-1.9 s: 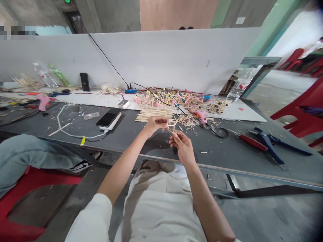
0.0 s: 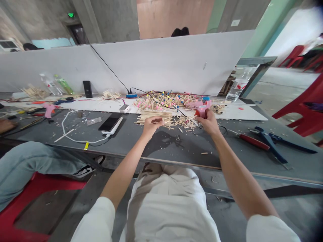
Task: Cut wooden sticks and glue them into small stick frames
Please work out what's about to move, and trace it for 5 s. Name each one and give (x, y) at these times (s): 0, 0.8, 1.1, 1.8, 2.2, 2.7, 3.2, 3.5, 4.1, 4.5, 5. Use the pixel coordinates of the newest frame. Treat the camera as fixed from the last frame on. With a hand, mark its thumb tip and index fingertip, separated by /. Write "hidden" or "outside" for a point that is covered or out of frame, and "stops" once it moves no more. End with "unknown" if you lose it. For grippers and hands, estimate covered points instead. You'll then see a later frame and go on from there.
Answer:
pink hot glue gun: (202, 108) (193, 116) (192, 117) (192, 116) (192, 116) (192, 116) (192, 116) (192, 115) (192, 115) (194, 114) (193, 117)
right hand: (196, 117)/(200, 114) (189, 122)/(195, 127) (189, 122)/(195, 127) (190, 122)/(196, 126) stops

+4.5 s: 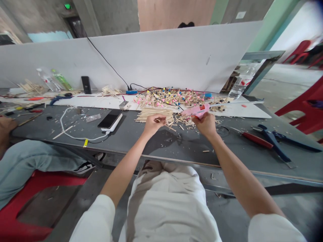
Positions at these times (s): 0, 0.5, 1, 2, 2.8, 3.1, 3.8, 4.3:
right hand: (194, 118)/(199, 122) (194, 120)/(198, 123) (193, 121)/(197, 123) (195, 118)/(201, 116) (199, 115)/(202, 112) (174, 124)/(173, 124) (172, 127)/(173, 131) (201, 113)/(200, 115)

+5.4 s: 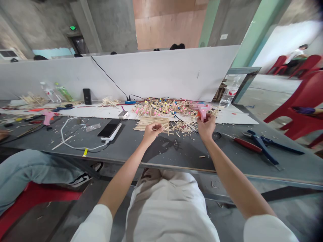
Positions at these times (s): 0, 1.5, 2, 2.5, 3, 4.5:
small wooden stick frame: (169, 129) (175, 140) (174, 143) stops
pink hot glue gun: (203, 111) (169, 119) stops
left hand: (164, 128)/(162, 128) (174, 138)/(173, 136) (174, 140)/(173, 138) stops
right hand: (198, 118)/(205, 114) (173, 123)/(173, 121) (182, 118)/(183, 120) (183, 117)/(182, 121) (183, 118)/(183, 119) (170, 127)/(168, 127)

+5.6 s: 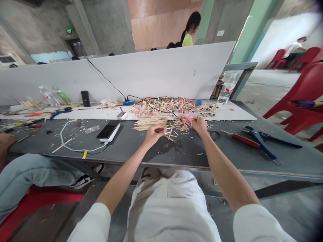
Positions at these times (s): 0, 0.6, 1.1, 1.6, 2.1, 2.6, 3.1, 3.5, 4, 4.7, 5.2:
small wooden stick frame: (171, 133) (170, 133) (170, 133) (167, 129) stops
pink hot glue gun: (189, 118) (196, 116) (193, 118) (191, 120) stops
left hand: (167, 131)/(166, 131) (167, 131)/(166, 131) (167, 131)/(165, 131) (164, 128)/(162, 128) (162, 127)/(160, 127) (163, 127)/(161, 128) (164, 127)/(161, 129) (163, 127)/(160, 128) (163, 127)/(161, 127) (165, 129)/(163, 128) (165, 130)/(163, 129)
right hand: (191, 120)/(190, 123) (198, 116)/(195, 118) (196, 120)/(194, 119) (174, 123)/(172, 123) (169, 131)/(165, 125) (168, 132)/(165, 127) (168, 132)/(165, 128) (169, 132)/(166, 126) (173, 124)/(171, 124) (172, 125)/(170, 125) (171, 127)/(169, 126)

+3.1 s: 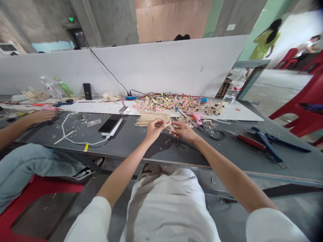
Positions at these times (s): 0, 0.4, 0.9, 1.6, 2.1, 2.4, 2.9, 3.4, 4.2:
right hand: (172, 129)/(168, 124) (173, 129)/(170, 122) (177, 121)/(175, 121) (176, 122)/(174, 122) (175, 124)/(173, 123) (176, 123)/(174, 122) (176, 122)/(175, 124) (176, 122)/(174, 124) (171, 130)/(169, 133)

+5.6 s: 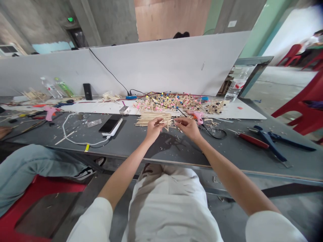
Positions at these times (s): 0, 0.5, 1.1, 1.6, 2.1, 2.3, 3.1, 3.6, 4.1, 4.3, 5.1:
right hand: (176, 124)/(174, 120) (176, 123)/(173, 121) (177, 122)/(175, 121) (177, 124)/(174, 124) (176, 124)/(175, 125) (176, 124)/(175, 125) (178, 123)/(175, 123) (178, 121)/(178, 124) (176, 123)/(176, 125) (184, 115)/(184, 120) (179, 122)/(178, 117)

